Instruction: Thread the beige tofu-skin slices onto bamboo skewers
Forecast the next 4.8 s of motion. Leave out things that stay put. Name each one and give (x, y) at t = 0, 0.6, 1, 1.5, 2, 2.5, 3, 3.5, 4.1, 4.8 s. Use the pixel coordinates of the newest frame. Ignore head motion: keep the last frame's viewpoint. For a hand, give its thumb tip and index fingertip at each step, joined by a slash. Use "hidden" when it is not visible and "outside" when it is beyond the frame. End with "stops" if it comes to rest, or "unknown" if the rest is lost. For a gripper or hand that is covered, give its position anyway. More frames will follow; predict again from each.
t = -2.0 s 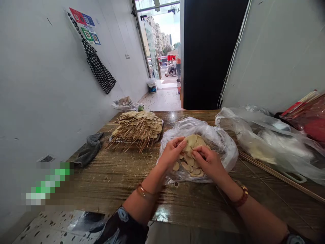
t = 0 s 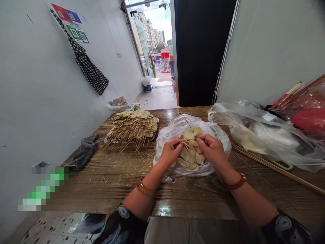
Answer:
bamboo skewer: (192, 131) (192, 133) (192, 132) (191, 132) (189, 135) (184, 139) (183, 143) (190, 136) (190, 135) (181, 146)
beige tofu-skin slice: (190, 135) (189, 136) (189, 136) (189, 136) (187, 139) (184, 144) (182, 147) (187, 140) (188, 139) (181, 150)
beige tofu-skin slice: (184, 144) (183, 143) (183, 144) (183, 144) (173, 135) (170, 136) (169, 137) (182, 147) (177, 144) (165, 132)
left hand: (183, 145)/(187, 145) (178, 144)/(182, 140) (181, 145)/(186, 146) (179, 146)/(183, 146) (172, 134)/(171, 135) (172, 136)/(172, 136) (170, 135)/(170, 137) (185, 152)/(184, 151) (180, 141)/(175, 142) (164, 133)/(162, 132)
right hand: (196, 140)/(195, 143) (195, 140)/(194, 144) (196, 141)/(195, 144) (196, 141)/(194, 144) (194, 143)/(193, 146) (191, 148)/(191, 151) (190, 150)/(190, 152) (194, 143)/(194, 147) (195, 143)/(194, 146) (188, 152)/(188, 156)

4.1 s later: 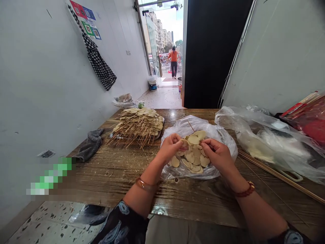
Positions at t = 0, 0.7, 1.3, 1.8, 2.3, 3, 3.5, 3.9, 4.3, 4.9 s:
bamboo skewer: (197, 136) (186, 146) (186, 146) (187, 147) (186, 148) (186, 148) (186, 148) (187, 148) stops
beige tofu-skin slice: (194, 140) (186, 151) (186, 151) (186, 151) (185, 152) (185, 152) (184, 152) (185, 152) (185, 151) (186, 149)
beige tofu-skin slice: (183, 144) (171, 131) (174, 131) (173, 136) (174, 136) (173, 135) (174, 135) (175, 135) (176, 134) (179, 138)
left hand: (187, 142)/(181, 142) (170, 131)/(168, 131) (174, 133)/(173, 133) (173, 133)/(171, 132) (174, 133)/(171, 135) (172, 133)/(170, 134) (174, 134)/(172, 134) (174, 135)/(172, 132) (174, 137)/(173, 130) (179, 136)/(177, 130)
right hand: (201, 144)/(200, 147) (194, 153)/(193, 157) (194, 153)/(193, 157) (193, 153)/(192, 157) (192, 154)/(192, 159) (193, 155)/(191, 158) (193, 155)/(190, 157) (194, 154)/(191, 157) (193, 153)/(191, 157) (194, 152)/(192, 155)

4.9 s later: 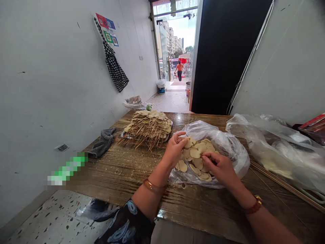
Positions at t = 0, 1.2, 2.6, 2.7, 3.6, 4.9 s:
bamboo skewer: (197, 150) (195, 151) (195, 148) (196, 148) (207, 139) (198, 151)
beige tofu-skin slice: (195, 154) (192, 152) (195, 154) (195, 153) (206, 143) (199, 157)
beige tofu-skin slice: (188, 142) (189, 139) (195, 141) (195, 140) (205, 134) (195, 147)
beige tofu-skin slice: hidden hidden hidden hidden (196, 145) (181, 135)
left hand: (189, 140)/(186, 134) (190, 138)/(190, 140) (196, 143)/(194, 146) (196, 143)/(195, 146) (197, 158)/(198, 156) (183, 135)/(181, 133)
right hand: (203, 157)/(201, 160) (202, 157)/(198, 159) (202, 156)/(201, 161) (203, 156)/(202, 161) (214, 148)/(212, 152) (208, 159)/(208, 165)

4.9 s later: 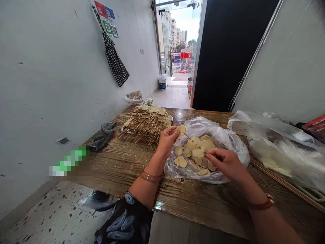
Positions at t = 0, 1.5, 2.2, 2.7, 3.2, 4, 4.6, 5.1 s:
left hand: (183, 131)/(180, 129) (180, 135)/(181, 130) (181, 133)/(180, 133) (181, 133)/(181, 131) (182, 136)/(182, 135) (185, 137)/(184, 134) (181, 131)/(180, 131) (181, 132)/(181, 132)
right hand: (207, 155)/(207, 161) (205, 159)/(205, 162) (205, 159)/(205, 163) (205, 158)/(205, 162) (204, 159)/(204, 163) (203, 156)/(202, 161) (203, 158)/(201, 159) (203, 157)/(201, 158)

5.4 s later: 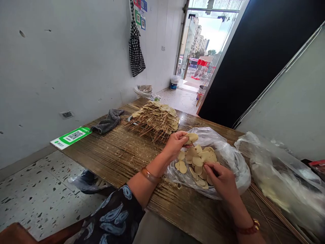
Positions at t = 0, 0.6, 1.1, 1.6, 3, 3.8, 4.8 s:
bamboo skewer: (199, 157) (198, 157) (199, 156) (199, 156) (197, 153) (200, 153) (224, 149)
beige tofu-skin slice: (198, 161) (197, 161) (197, 159) (197, 159) (195, 155) (198, 158) (221, 150)
beige tofu-skin slice: (197, 151) (196, 151) (196, 150) (195, 149) (194, 147) (201, 148) (224, 143)
beige tofu-skin slice: (192, 137) (193, 138) (194, 141) (194, 139) (193, 137) (198, 142) (223, 135)
left hand: (192, 138)/(191, 137) (194, 139)/(192, 137) (196, 140)/(195, 139) (198, 143)/(197, 143) (197, 139)/(197, 140) (202, 144)/(202, 147) (196, 161)/(200, 159)
right hand: (206, 167)/(202, 168) (204, 166)/(201, 169) (205, 165)/(202, 168) (204, 165)/(201, 168) (204, 164)/(199, 165) (205, 162)/(202, 168) (227, 157)/(221, 159)

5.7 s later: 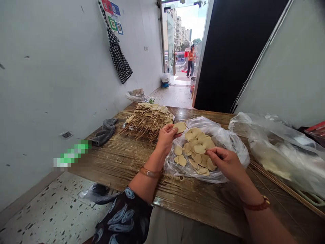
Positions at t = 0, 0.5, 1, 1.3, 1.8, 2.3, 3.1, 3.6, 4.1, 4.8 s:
bamboo skewer: (200, 145) (196, 147) (196, 147) (196, 146) (196, 147) (195, 148) (197, 148) (196, 147) (191, 149) (192, 148)
beige tofu-skin slice: (200, 149) (197, 152) (197, 153) (197, 152) (196, 153) (196, 153) (196, 152) (195, 150) (188, 146) (188, 145)
beige tofu-skin slice: (198, 140) (194, 143) (195, 143) (195, 143) (195, 144) (194, 144) (194, 143) (192, 143) (186, 140) (187, 138)
beige tofu-skin slice: (193, 134) (190, 138) (190, 139) (191, 138) (189, 139) (189, 139) (190, 137) (188, 136) (183, 134) (184, 132)
left hand: (180, 128)/(175, 127) (176, 127)/(172, 126) (178, 127)/(174, 126) (181, 130)/(179, 129) (178, 128)/(176, 127) (178, 129)/(175, 129) (183, 131)/(180, 131) (183, 128)/(187, 130) (183, 128)/(184, 128) (184, 128)/(188, 128)
right hand: (207, 152)/(206, 158) (204, 156)/(203, 160) (204, 156)/(204, 161) (204, 155)/(204, 160) (204, 156)/(202, 160) (204, 156)/(201, 159) (204, 155)/(202, 159) (202, 152)/(202, 159) (199, 156)/(196, 158) (199, 154)/(196, 156)

